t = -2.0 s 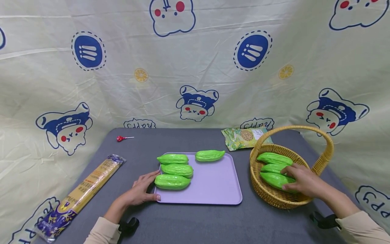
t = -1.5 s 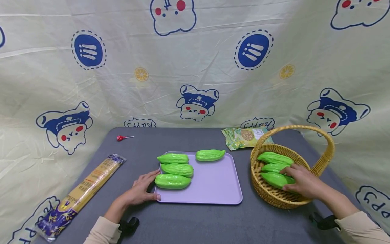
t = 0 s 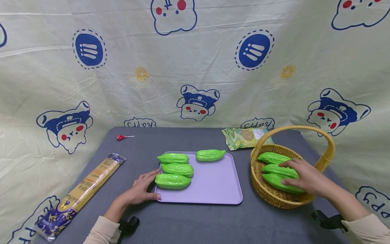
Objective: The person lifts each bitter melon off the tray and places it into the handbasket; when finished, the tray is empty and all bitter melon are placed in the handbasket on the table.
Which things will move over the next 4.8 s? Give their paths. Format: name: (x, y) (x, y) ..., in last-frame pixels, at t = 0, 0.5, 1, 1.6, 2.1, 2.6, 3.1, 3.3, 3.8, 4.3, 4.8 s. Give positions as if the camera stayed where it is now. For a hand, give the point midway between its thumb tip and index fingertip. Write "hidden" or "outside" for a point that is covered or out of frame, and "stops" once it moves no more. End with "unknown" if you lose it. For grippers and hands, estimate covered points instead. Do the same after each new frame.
right hand: (284, 173) (268, 171) (246, 174) (226, 167) (222, 159) (218, 154) (218, 154) (218, 154) (218, 155) (218, 158) (217, 159)

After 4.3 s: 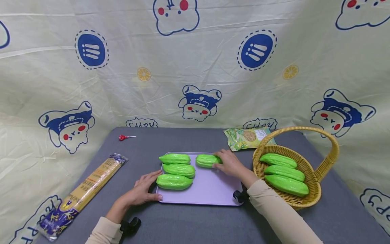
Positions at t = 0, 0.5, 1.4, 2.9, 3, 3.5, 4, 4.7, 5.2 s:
green bitter melon: (210, 161) (210, 163) (210, 161) (239, 166) (244, 167) (267, 173) (276, 180) (283, 185) (283, 189)
right hand: (219, 159) (218, 160) (218, 159) (248, 165) (253, 166) (273, 172) (284, 179) (289, 185) (288, 189)

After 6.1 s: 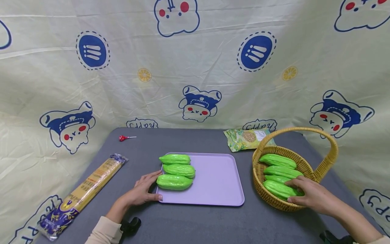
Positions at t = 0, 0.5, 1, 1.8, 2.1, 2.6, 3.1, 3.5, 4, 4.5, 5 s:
right hand: (289, 191) (289, 191) (288, 193) (289, 194) (289, 193) (285, 187) (275, 183) (259, 182) (235, 183) (210, 184) (192, 182)

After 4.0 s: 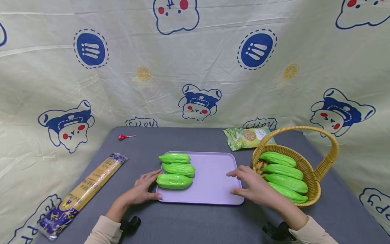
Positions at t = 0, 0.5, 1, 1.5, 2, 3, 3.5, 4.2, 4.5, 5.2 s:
green bitter melon: (174, 181) (174, 181) (174, 181) (174, 181) (172, 183) (173, 185) (183, 180) (211, 174) (229, 173) (265, 175)
right hand: (235, 183) (210, 183) (192, 182) (184, 182) (182, 182) (183, 184) (194, 181) (221, 176) (239, 175) (274, 176)

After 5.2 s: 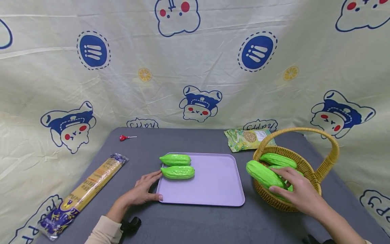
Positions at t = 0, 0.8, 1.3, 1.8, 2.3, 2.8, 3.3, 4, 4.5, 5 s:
green bitter melon: (266, 176) (279, 173) (277, 168) (271, 166) (269, 165) (266, 168) stops
right hand: (274, 178) (288, 175) (285, 171) (279, 167) (275, 164) (272, 166) (272, 167) (270, 170) (272, 168) (263, 168)

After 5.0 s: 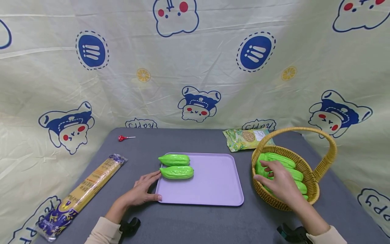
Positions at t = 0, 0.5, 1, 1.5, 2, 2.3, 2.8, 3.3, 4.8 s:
green bitter melon: (177, 173) (177, 173) (177, 173) (177, 173) (177, 173) (176, 173) (176, 172) (176, 172) (211, 169)
right hand: (262, 167) (239, 174) (216, 178) (200, 176) (191, 173) (189, 172) (188, 171) (189, 171) (224, 169)

